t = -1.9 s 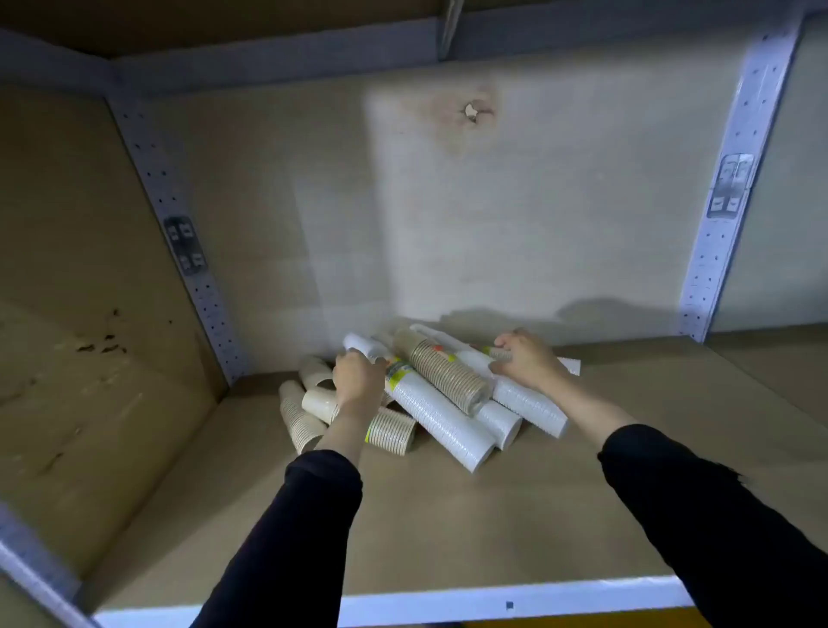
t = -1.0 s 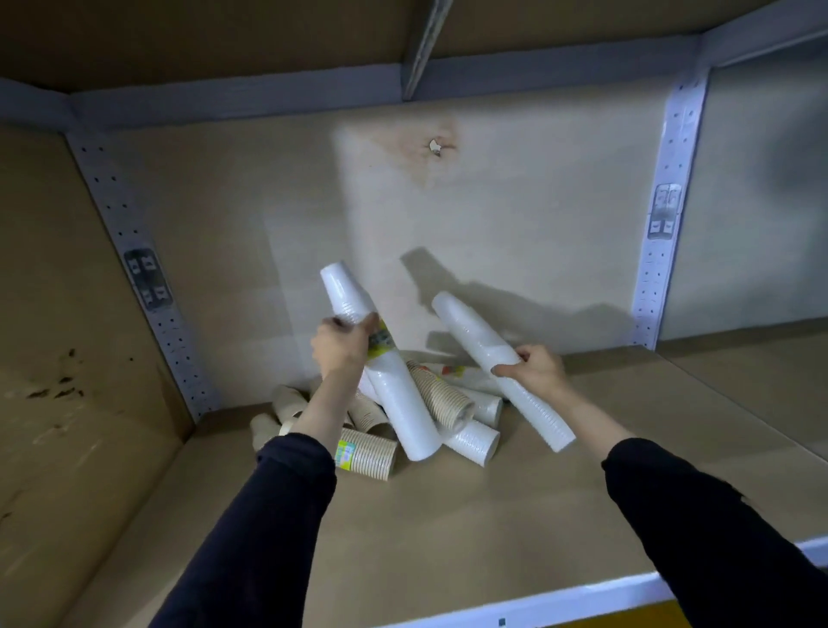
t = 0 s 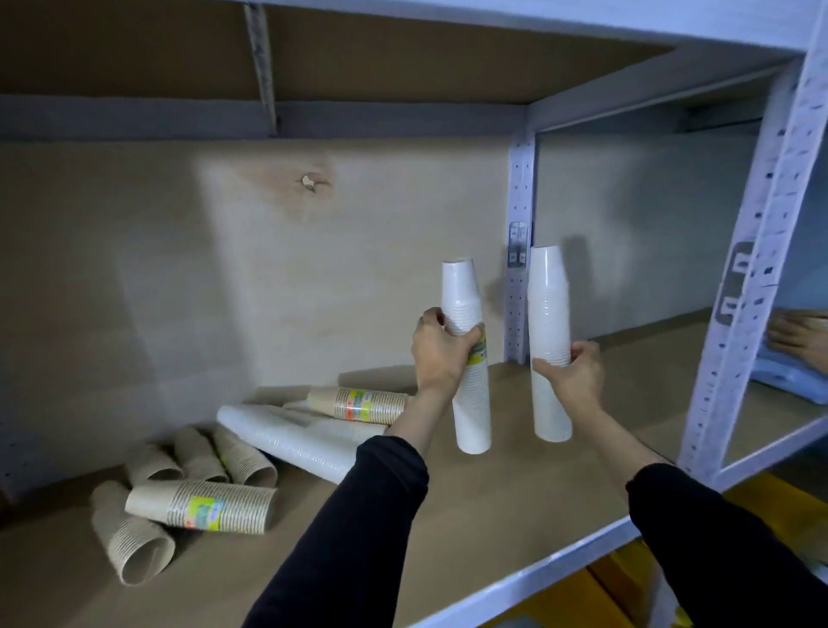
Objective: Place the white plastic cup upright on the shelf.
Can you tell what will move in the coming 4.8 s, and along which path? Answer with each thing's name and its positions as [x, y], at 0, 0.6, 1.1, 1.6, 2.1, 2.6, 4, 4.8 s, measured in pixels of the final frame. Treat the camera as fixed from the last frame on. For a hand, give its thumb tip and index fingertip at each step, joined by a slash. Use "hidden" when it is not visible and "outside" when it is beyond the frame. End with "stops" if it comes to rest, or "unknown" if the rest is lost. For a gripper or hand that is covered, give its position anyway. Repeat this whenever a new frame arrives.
white plastic cup stack: [550, 343] [565, 364] stops
white plastic cup stack: [467, 356] [491, 370] stops
white plastic cup stack: [411, 411] [411, 411] [411, 411] [411, 411] [411, 411] [411, 412] [427, 335] [437, 347]
brown paper cup stack: [358, 405] [358, 405] [358, 405] [358, 405] [358, 405] [361, 408] [366, 348] [386, 373]
left hand: [479, 324]/[450, 318] [506, 343]/[474, 332] [488, 363]/[456, 348] [409, 424]/[403, 411] [317, 403]/[322, 380] [329, 415]/[334, 389] [368, 331]/[351, 325] [393, 353]/[368, 345]
right hand: [535, 363]/[568, 349] [549, 387]/[578, 375] [555, 407]/[572, 406] [503, 460]/[513, 442] [424, 423]/[424, 398] [413, 422]/[409, 398] [413, 383]/[437, 373] [416, 396]/[448, 385]

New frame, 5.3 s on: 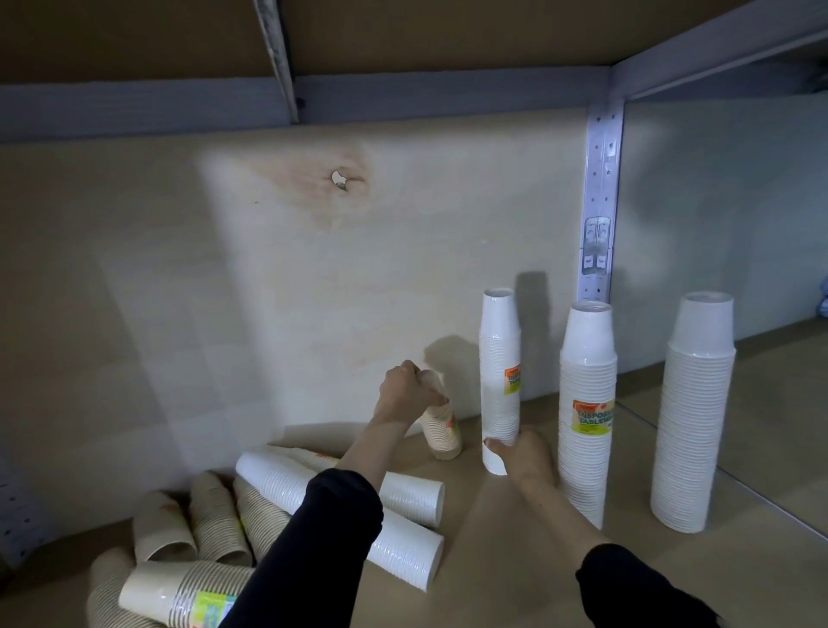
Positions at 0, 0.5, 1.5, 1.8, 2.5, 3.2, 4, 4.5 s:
white plastic cup stack: [362, 524] [362, 524] [362, 524] [344, 523] [296, 424] [313, 415] [314, 419] [317, 413]
white plastic cup stack: [382, 489] [382, 489] [382, 489] [356, 486] [362, 429] [377, 406] stops
left hand: [445, 398]/[416, 376] [450, 391]/[425, 376] [272, 442]/[230, 449] [280, 451]/[249, 472] [287, 328]/[259, 316] [309, 338]/[280, 320] [294, 369]/[265, 346] [118, 489]/[103, 473]
right hand: [485, 441]/[508, 437] [484, 438]/[509, 436] [391, 479]/[408, 450] [378, 507]/[391, 495] [369, 472]/[388, 441] [359, 476]/[395, 448] [380, 493]/[403, 475] [283, 524]/[298, 500]

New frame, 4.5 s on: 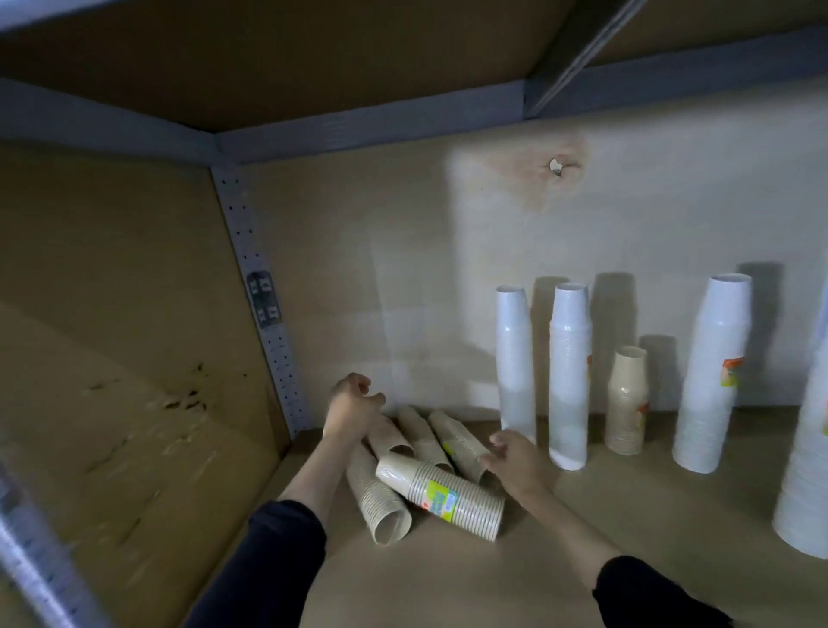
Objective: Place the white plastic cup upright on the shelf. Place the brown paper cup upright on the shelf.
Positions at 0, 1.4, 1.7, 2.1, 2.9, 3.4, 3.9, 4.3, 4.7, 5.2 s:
brown paper cup stack: [375, 495] [296, 455] stops
brown paper cup stack: [462, 447] [451, 418] [455, 425] stops
brown paper cup stack: [387, 438] [387, 438] [387, 438] [387, 438] [376, 469] [359, 426] [358, 435] [356, 443] stops
brown paper cup stack: [423, 440] [423, 440] [423, 440] [423, 440] [416, 469] [397, 421] [395, 430] [389, 435] stops
brown paper cup stack: [441, 496] [441, 496] [441, 496] [441, 496] [441, 496] [441, 496] [441, 496] [441, 496] [434, 547] [411, 494]
left hand: [379, 394]/[366, 383] [312, 465]/[274, 447] [304, 471]/[272, 453] [335, 479]/[329, 473] [384, 467]/[370, 470] [373, 441]/[339, 441] [378, 459]/[346, 447] [357, 495]/[342, 481] [351, 545]/[342, 530] [355, 548]/[346, 521]
right hand: [483, 454]/[492, 440] [436, 453]/[471, 426] [438, 462]/[476, 432] [457, 478]/[468, 477] [395, 440]/[398, 427] [383, 432]/[414, 404] [383, 455]/[414, 430] [396, 481]/[413, 485] [379, 553]/[403, 529] [385, 480]/[405, 442]

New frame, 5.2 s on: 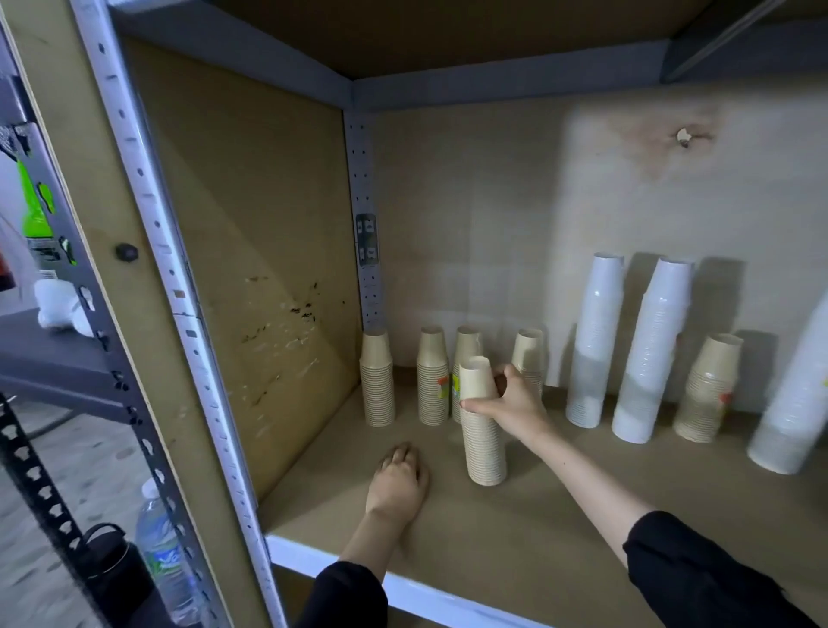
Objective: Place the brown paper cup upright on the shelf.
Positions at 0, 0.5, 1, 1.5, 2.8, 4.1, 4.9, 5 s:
brown paper cup stack: [376, 378] [376, 378] [379, 375] [380, 375] [384, 380] [393, 362] stops
brown paper cup stack: [528, 369] [528, 369] [528, 369] [528, 369] [528, 369] [522, 387] stops
brown paper cup stack: [432, 375] [432, 375] [432, 375] [432, 375] [432, 375] [426, 367] [428, 355] [450, 346]
left hand: [421, 460]/[414, 439] [423, 461]/[416, 441] [384, 338]/[383, 324] [381, 333]/[378, 326] [378, 344]/[383, 333] [422, 336]/[423, 328] [428, 336]/[428, 328] [437, 329]/[436, 319]
right hand: [462, 404]/[482, 378] [470, 417]/[493, 383] [478, 364]/[489, 345] [476, 374]/[477, 370] [475, 373]/[467, 363] [526, 342]/[519, 333] [520, 344]/[515, 336] [525, 328]/[523, 319]

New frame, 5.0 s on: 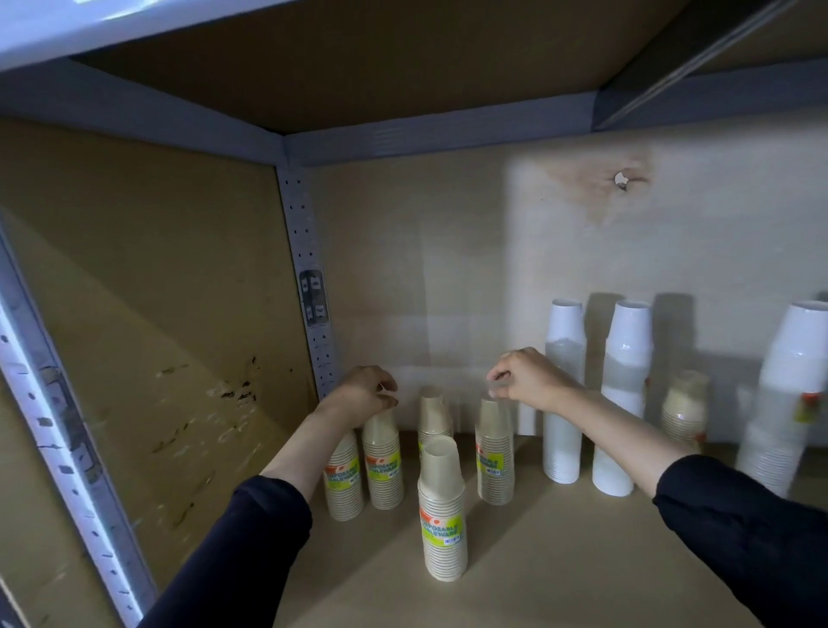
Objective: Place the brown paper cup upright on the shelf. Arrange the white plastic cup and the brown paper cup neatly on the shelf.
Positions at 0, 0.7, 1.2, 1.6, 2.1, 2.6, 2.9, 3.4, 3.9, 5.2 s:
white plastic cup stack: [564, 391] [565, 392] [558, 397] [558, 395] [550, 396] stops
brown paper cup stack: [435, 425] [436, 428] [433, 431] [439, 427] [445, 434] [448, 436] [466, 451] stops
left hand: [396, 395]/[394, 382] [433, 394]/[434, 384] [440, 397]/[426, 390] [440, 394]/[434, 388] [449, 395]/[439, 384] [447, 396]/[438, 391] [467, 354]/[464, 349] [551, 334]/[553, 331] [621, 307]/[624, 295] [615, 314]/[616, 308]
right hand: [490, 387]/[487, 375] [558, 311]/[554, 307] [537, 313]/[551, 309] [549, 315]/[551, 306] [542, 314]/[546, 302] [539, 320]/[544, 311] [582, 294]/[583, 281] [723, 290]/[714, 279] [779, 327]/[763, 320] [686, 378]/[694, 374]

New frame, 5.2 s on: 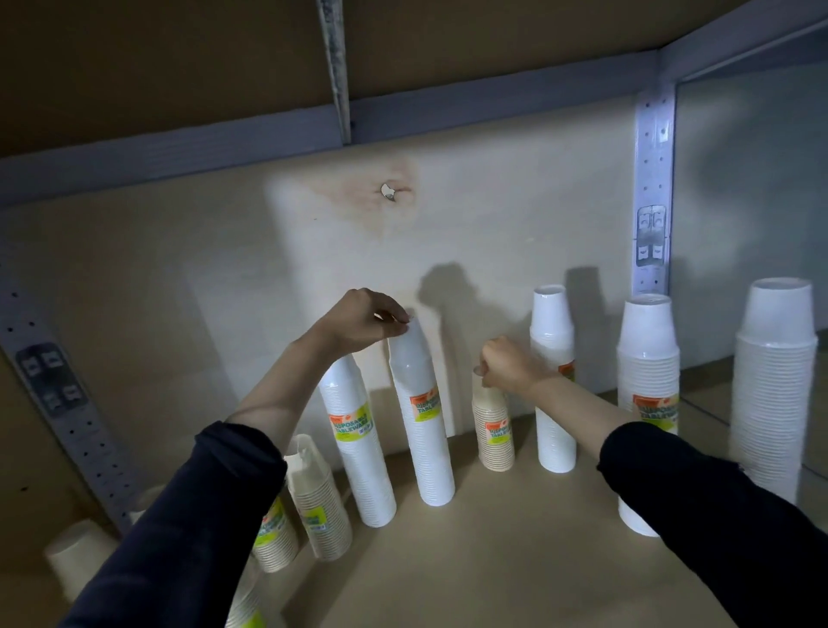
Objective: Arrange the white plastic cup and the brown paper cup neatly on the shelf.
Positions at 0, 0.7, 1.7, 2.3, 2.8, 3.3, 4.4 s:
white plastic cup stack: [772, 395] [772, 395] [761, 403] [758, 404] [758, 408] [757, 410] [753, 415]
left hand: [399, 330]/[402, 322] [412, 325]/[416, 311] [571, 486]/[570, 468] [575, 518]/[569, 507] stops
right hand: [480, 372]/[488, 365] [487, 366]/[500, 354] [779, 291]/[785, 271] [755, 291]/[757, 282] [754, 311]/[761, 282] [779, 300]/[762, 282] [806, 309]/[778, 291]

